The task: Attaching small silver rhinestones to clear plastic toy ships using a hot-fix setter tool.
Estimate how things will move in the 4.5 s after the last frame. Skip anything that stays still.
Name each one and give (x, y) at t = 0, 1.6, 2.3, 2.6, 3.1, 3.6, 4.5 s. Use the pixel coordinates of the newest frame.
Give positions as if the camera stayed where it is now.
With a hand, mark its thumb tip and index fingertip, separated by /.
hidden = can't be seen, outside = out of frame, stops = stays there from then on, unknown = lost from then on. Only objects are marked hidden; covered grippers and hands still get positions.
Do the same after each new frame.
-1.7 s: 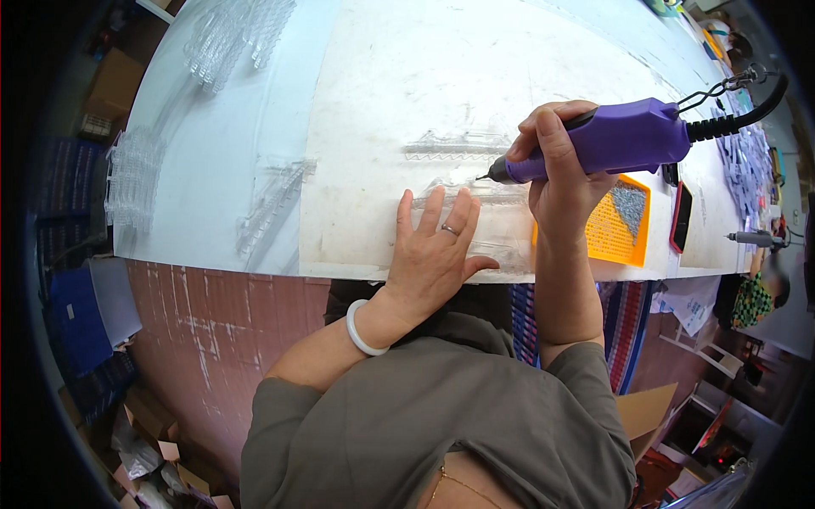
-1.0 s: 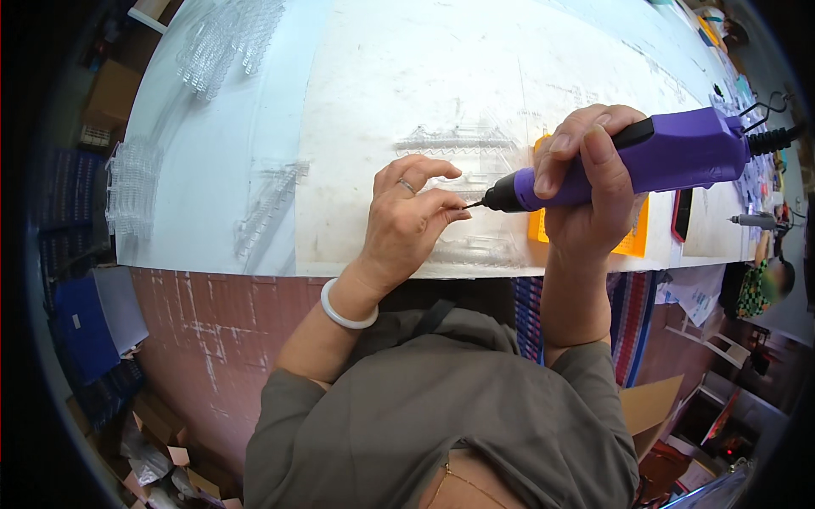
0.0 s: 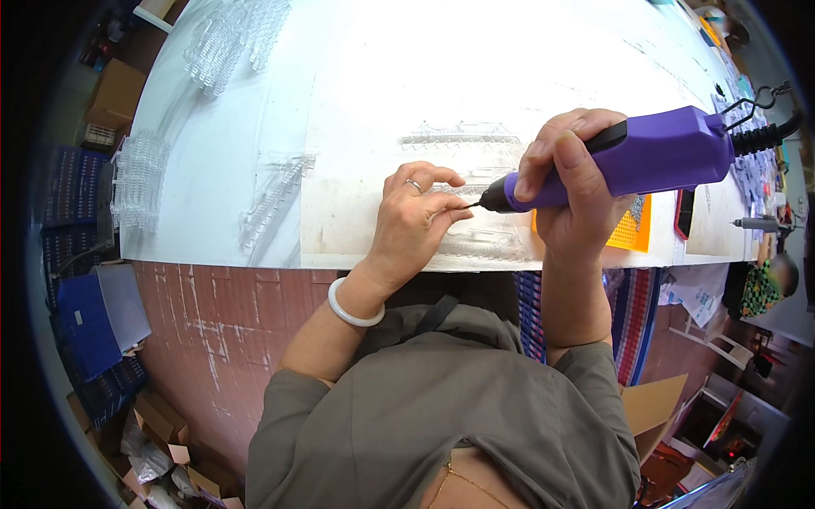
purple electric setter tool: (624, 159) (584, 121) (665, 151) (689, 187) (675, 169) (670, 166) (683, 178)
left hand: (463, 213)/(460, 206) (473, 227)/(469, 184) (471, 239)/(465, 192) (456, 465)/(474, 445) (490, 278)/(492, 226) (464, 241)/(454, 194) (465, 253)/(456, 198)
right hand: (560, 140)/(572, 135) (508, 109)/(517, 109) (618, 113)/(627, 107) (661, 150)/(668, 149) (647, 135)/(647, 133) (640, 134)/(639, 132) (666, 141)/(672, 142)

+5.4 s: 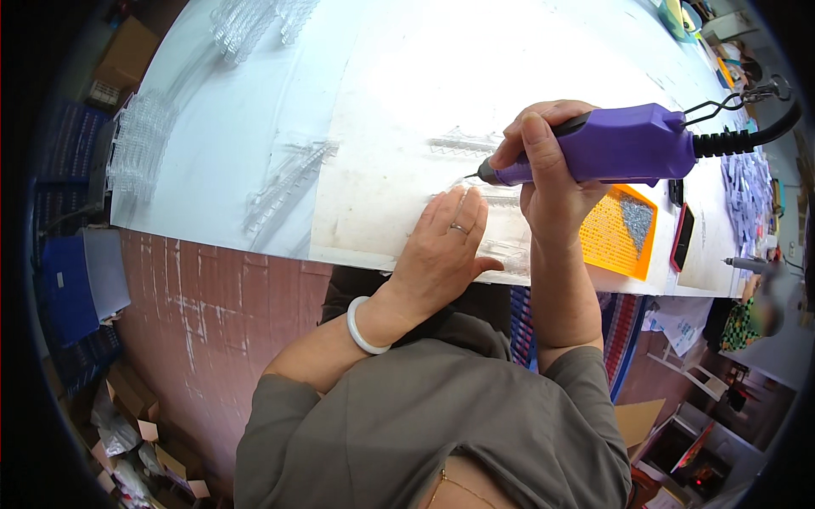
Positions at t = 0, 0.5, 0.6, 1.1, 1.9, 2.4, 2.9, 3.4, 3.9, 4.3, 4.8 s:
purple electric setter tool: (601, 146) (581, 124) (582, 125) (697, 227) (686, 211) (684, 207) (694, 270) (672, 275) (663, 271) (659, 268) (653, 263)
left hand: (494, 266)/(486, 204) (495, 266)/(484, 204) (494, 265)/(486, 202) (481, 220)/(485, 193) (482, 276)/(500, 259) (480, 258)/(497, 245) (486, 265)/(499, 247) (507, 258)/(511, 251) (499, 290)/(510, 255) stops
right hand: (526, 122)/(534, 121) (489, 116)/(500, 122) (487, 118)/(497, 124) (690, 190)/(694, 191) (660, 177)/(665, 176) (654, 176)/(655, 174) (685, 247)/(687, 244) (647, 257)/(657, 242) (632, 237)/(640, 235) (619, 233)/(627, 231) (594, 230)/(614, 226)

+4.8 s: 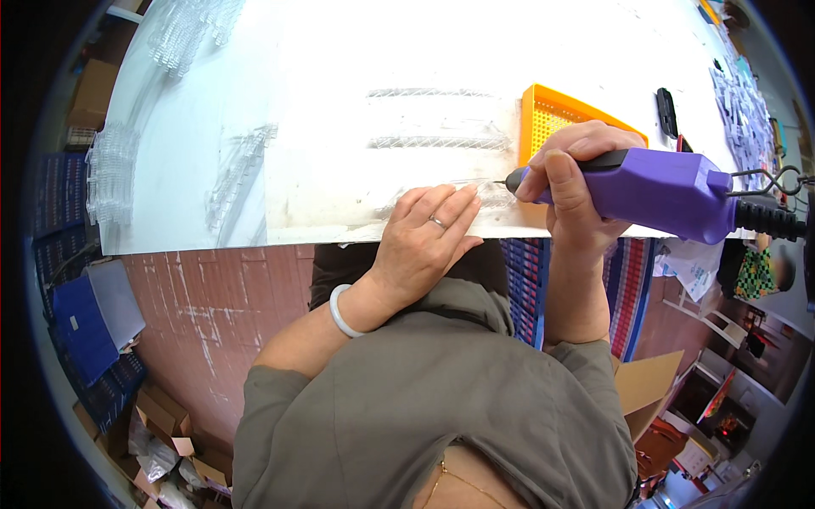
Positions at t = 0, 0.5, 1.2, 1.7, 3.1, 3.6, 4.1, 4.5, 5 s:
purple electric setter tool: (637, 190) (693, 167) (673, 120) (667, 115) (635, 220) (595, 197) (589, 188) (569, 162) (690, 160)
left hand: (471, 241)/(476, 203) (473, 244)/(481, 204) (452, 249)/(464, 210) (448, 251)/(464, 212) (447, 216)/(441, 208) (444, 253)/(448, 206) stops
right hand: (548, 155)/(574, 146) (654, 130)/(662, 120) (630, 78)/(638, 82) (626, 76)/(630, 77) (584, 202)/(608, 174) (512, 155)/(539, 144) (493, 151)/(518, 139) (446, 153)/(465, 155) (653, 113)/(663, 110)

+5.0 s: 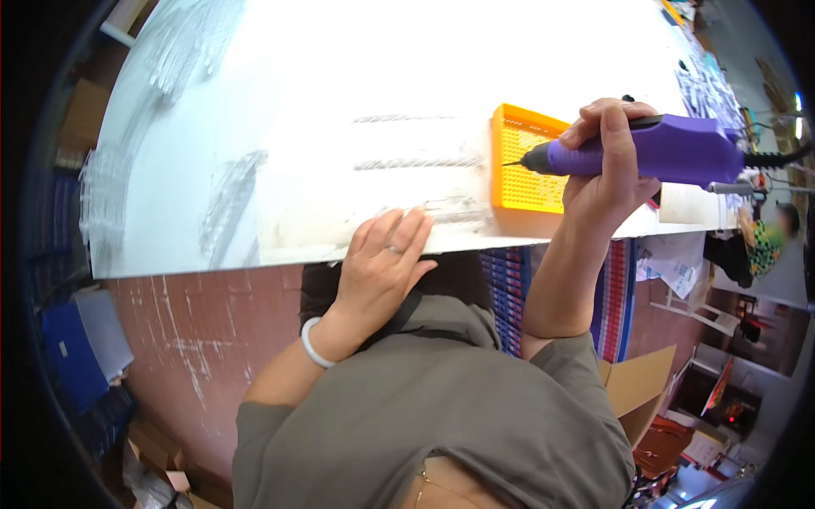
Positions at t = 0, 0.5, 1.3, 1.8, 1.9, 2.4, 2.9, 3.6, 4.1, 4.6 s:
purple electric setter tool: (643, 150) (641, 148) (638, 151) (639, 151) (638, 150) (656, 168) (601, 189) (533, 202) (525, 222) (500, 168)
right hand: (605, 114)/(614, 111) (609, 115)/(612, 115) (605, 117)/(608, 116) (600, 117)/(603, 117) (600, 116)/(603, 116) (628, 127)/(633, 127) (591, 160)/(593, 144) (475, 189)/(494, 168) (463, 209)/(488, 177) (430, 151)/(448, 129)

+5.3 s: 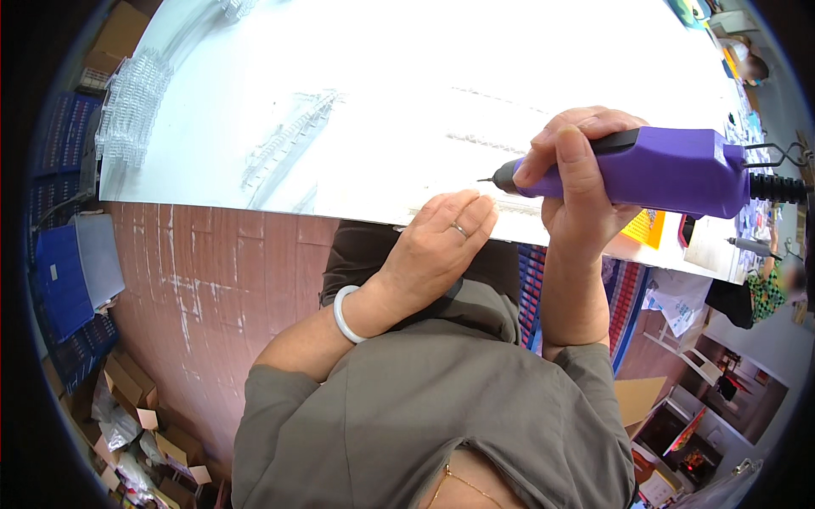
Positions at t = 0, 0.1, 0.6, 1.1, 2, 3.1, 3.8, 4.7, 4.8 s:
purple electric setter tool: (637, 171) (632, 167) (622, 164) (721, 256) (692, 258) (658, 236) (666, 250) (666, 250) (661, 242)
clear plastic toy ship: (497, 98) (497, 98) (497, 98) (497, 98) (528, 99) (510, 13) stops
clear plastic toy ship: (494, 143) (494, 143) (494, 143) (494, 143) (528, 105) (508, 19) stops
clear plastic toy ship: (502, 213) (502, 213) (509, 207) (516, 202) (530, 112) (505, 25) stops
left hand: (474, 237)/(492, 211) (473, 239)/(493, 211) (477, 239)/(493, 208) (489, 223)/(506, 193) (493, 103)/(531, 71) unknown
right hand: (561, 133)/(580, 127) (550, 133)/(570, 126) (514, 144)/(545, 130) (710, 234)/(721, 211) (661, 230)/(677, 223) (619, 217)/(630, 211) (646, 225)/(660, 213) (650, 225)/(659, 215) (643, 218)/(652, 205)

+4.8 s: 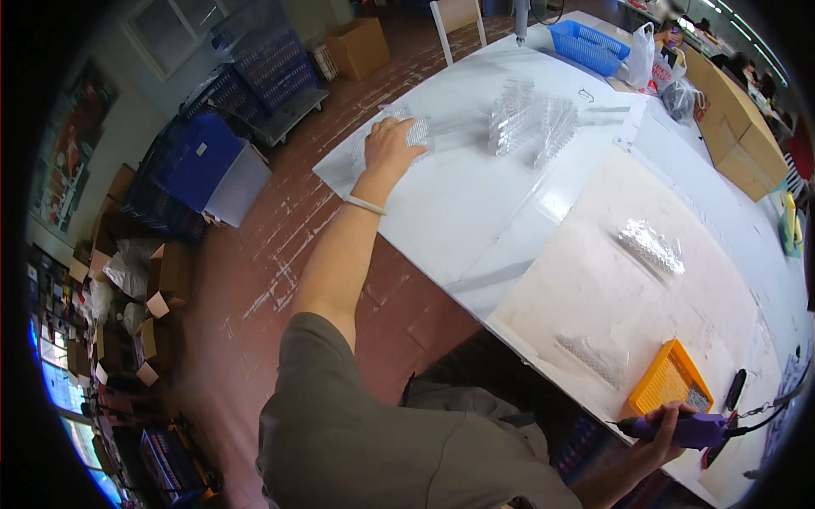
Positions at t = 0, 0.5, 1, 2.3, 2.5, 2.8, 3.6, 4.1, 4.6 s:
purple electric setter tool: (680, 429) (678, 420) (696, 435) (733, 391) (732, 383) (730, 380) (733, 376) (728, 331) (721, 325)
clear plastic toy ship: hidden (395, 140) (577, 257) (624, 310) (622, 311) (628, 315) (621, 313) stops
clear plastic toy ship: hidden (398, 146) (577, 263) (612, 346) stops
left hand: (424, 150)/(412, 122) (396, 150)/(382, 130) (552, 269)/(565, 239) (598, 352)/(618, 328) (598, 358)/(618, 330) (599, 362)/(620, 330) (611, 365)/(621, 322) (607, 377)/(622, 329) (607, 380)/(623, 330)
right hand: (674, 409)/(684, 403) (670, 398)/(680, 393) (691, 414)/(702, 408) (727, 364)/(730, 365) (725, 356)/(727, 357) (723, 353)/(726, 354) (725, 349)/(729, 350) (714, 305)/(716, 306) (704, 300)/(707, 299)

